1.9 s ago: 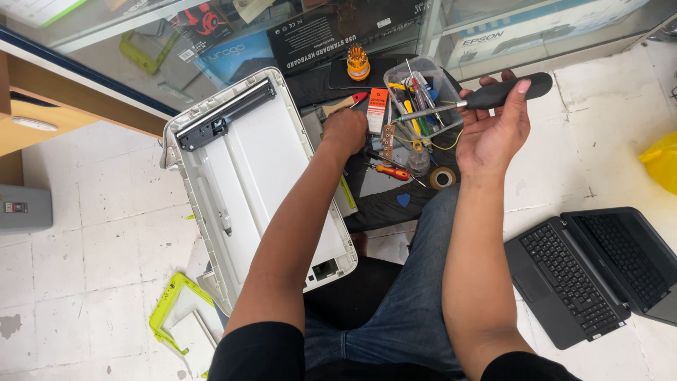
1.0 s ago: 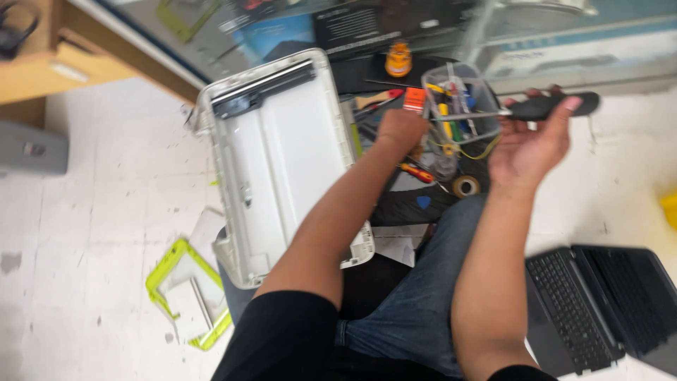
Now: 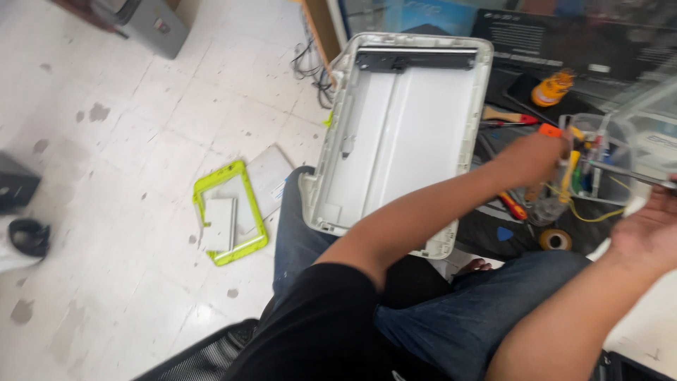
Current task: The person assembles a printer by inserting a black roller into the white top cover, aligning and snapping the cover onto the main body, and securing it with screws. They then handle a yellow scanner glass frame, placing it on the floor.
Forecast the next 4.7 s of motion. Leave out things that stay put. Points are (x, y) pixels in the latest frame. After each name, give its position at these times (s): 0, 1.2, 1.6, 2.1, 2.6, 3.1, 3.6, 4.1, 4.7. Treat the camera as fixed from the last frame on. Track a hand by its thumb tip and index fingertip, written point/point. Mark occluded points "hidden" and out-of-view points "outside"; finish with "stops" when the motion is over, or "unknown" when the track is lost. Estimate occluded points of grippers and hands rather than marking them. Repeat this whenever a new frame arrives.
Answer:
black-handled screwdriver: (656, 182) (599, 236) (572, 239) (537, 259) (509, 252) (435, 176) (380, 77) outside (346, 14)
small screw: hidden (406, 195) (384, 204) (360, 210) (327, 211) (323, 168) (341, 108) hidden hidden
white printer body: (402, 143) (402, 143) (402, 143) (402, 143) (402, 143) (402, 143) (402, 143) (413, 156) (417, 156)
left hand: (544, 170)/(569, 145) (397, 200)/(397, 188) (376, 210)/(374, 196) (356, 217)/(352, 205) (324, 216)/(324, 209) (322, 176)/(318, 167) (341, 114)/(343, 95) (340, 63)/(348, 43) (338, 78)/(343, 45)
right hand: outside (660, 275)/outside (620, 280)/(659, 216) (578, 310)/(603, 283) (566, 306)/(610, 229) (423, 195)/(474, 148) (362, 88)/(389, 51) (337, 9)/outside (331, 28)/(344, 1)

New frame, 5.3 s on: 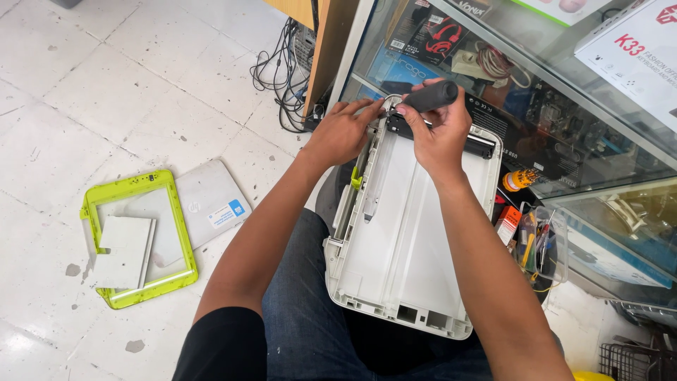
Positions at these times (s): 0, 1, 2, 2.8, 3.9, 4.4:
black-handled screwdriver: (423, 99) (425, 96) (421, 94) (420, 94) (421, 93) (420, 86)
left hand: (365, 129)/(382, 101) (368, 133)/(373, 105) (373, 134)/(377, 112) (373, 134)/(377, 113) (373, 134)/(379, 115) (375, 134)/(376, 104)

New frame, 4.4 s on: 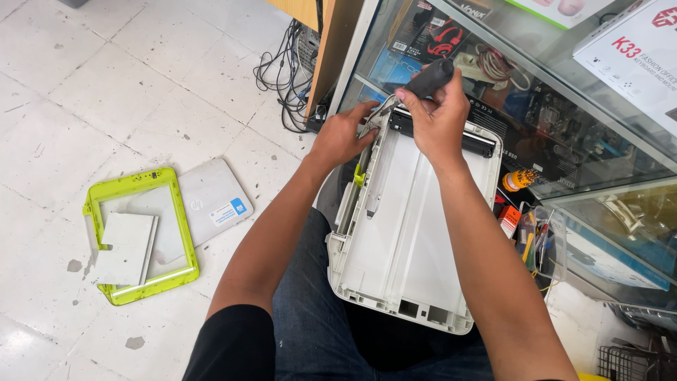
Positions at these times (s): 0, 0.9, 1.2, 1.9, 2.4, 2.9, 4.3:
black-handled screwdriver: (422, 84) (424, 77) (422, 71) (428, 71) (429, 68) (425, 69) (419, 68)
left hand: (377, 133)/(377, 102) (403, 104)/(403, 91) (398, 111)/(399, 89) (398, 115)/(393, 101) (396, 114)/(392, 102) (395, 114)/(391, 103) (390, 125)/(379, 109)
right hand: (398, 91)/(424, 73) (411, 77)/(423, 38) (409, 68)/(440, 50) (430, 45)/(450, 31) (436, 50)/(443, 33) (436, 53)/(436, 29) (428, 51)/(426, 34)

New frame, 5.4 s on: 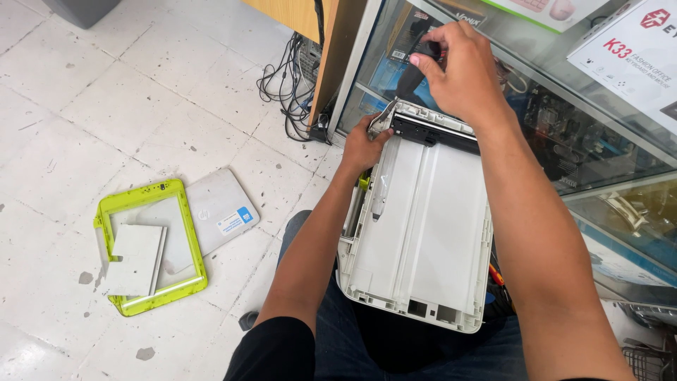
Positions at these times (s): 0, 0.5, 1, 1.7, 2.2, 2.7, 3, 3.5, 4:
black-handled screwdriver: (414, 74) (450, 75) (586, 255) (551, 269) (499, 261) (502, 263) (503, 261) (503, 258) (483, 232)
left hand: (390, 129)/(379, 115) (393, 130)/(375, 119) (377, 159)/(360, 123) (476, 226)/(474, 202) (485, 226)/(486, 204) (482, 225)/(484, 209) (482, 226)/(483, 210) (474, 229)/(476, 215) (356, 258)/(336, 233)
right hand: (414, 57)/(426, 40) (459, 66)/(474, 55) (626, 240)/(587, 230) (582, 252)/(550, 246) (520, 231)/(487, 230) (518, 234)/(486, 232) (517, 233)/(486, 232) (522, 235)/(496, 236) (471, 242)/(493, 226)

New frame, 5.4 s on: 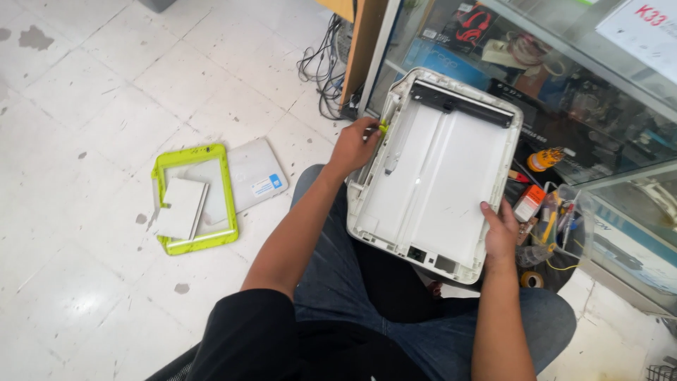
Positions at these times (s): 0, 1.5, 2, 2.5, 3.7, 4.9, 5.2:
white printer body: (436, 176) (453, 177) (455, 178) (457, 178) (453, 180) (443, 186) (447, 182)
yellow-green scanner glass frame: (196, 198) (191, 187) (197, 192) (185, 206) (217, 213) (184, 88) (444, 147)
small white notched panel: (182, 207) (182, 207) (188, 201) (168, 200) (277, 183) stops
left hand: (379, 132)/(378, 124) (210, 222)/(213, 244) (225, 221)/(213, 232) (208, 223)/(194, 235) (245, 234)/(243, 222) (143, 188)/(126, 190) (336, 284)/(346, 291)
right hand: (480, 203)/(494, 191) (469, 158)/(484, 153) unknown

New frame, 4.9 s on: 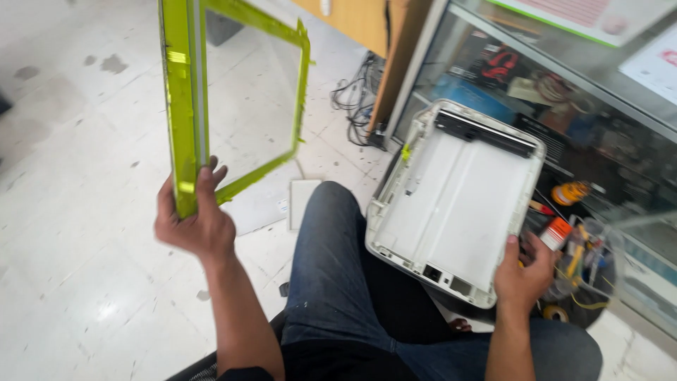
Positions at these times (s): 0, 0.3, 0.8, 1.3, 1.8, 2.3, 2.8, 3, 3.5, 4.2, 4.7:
yellow-green scanner glass frame: (239, 101) (450, 151) (509, 229) (487, 214) (357, 154) (200, 184) (216, 228) (217, 224) (226, 226) (235, 223) (236, 215)
left hand: (205, 169)/(192, 169) (349, 246)/(357, 249) (425, 269)/(433, 267) (379, 233)/(399, 213) (264, 206)/(253, 194) (197, 217)/(208, 225) (224, 261)/(234, 268) (235, 254)/(241, 261) (262, 255)/(261, 262) (275, 251)/(276, 267) (294, 226)/(280, 229)
right hand: (513, 237)/(527, 234) (612, 245)/(549, 206) (590, 285)/(569, 230) (539, 270)/(548, 222) (423, 161)/(405, 135) (458, 188)/(464, 177) (504, 210)/(513, 211) (502, 208)/(509, 209) (500, 210)/(505, 210) (532, 227)/(530, 227) unknown

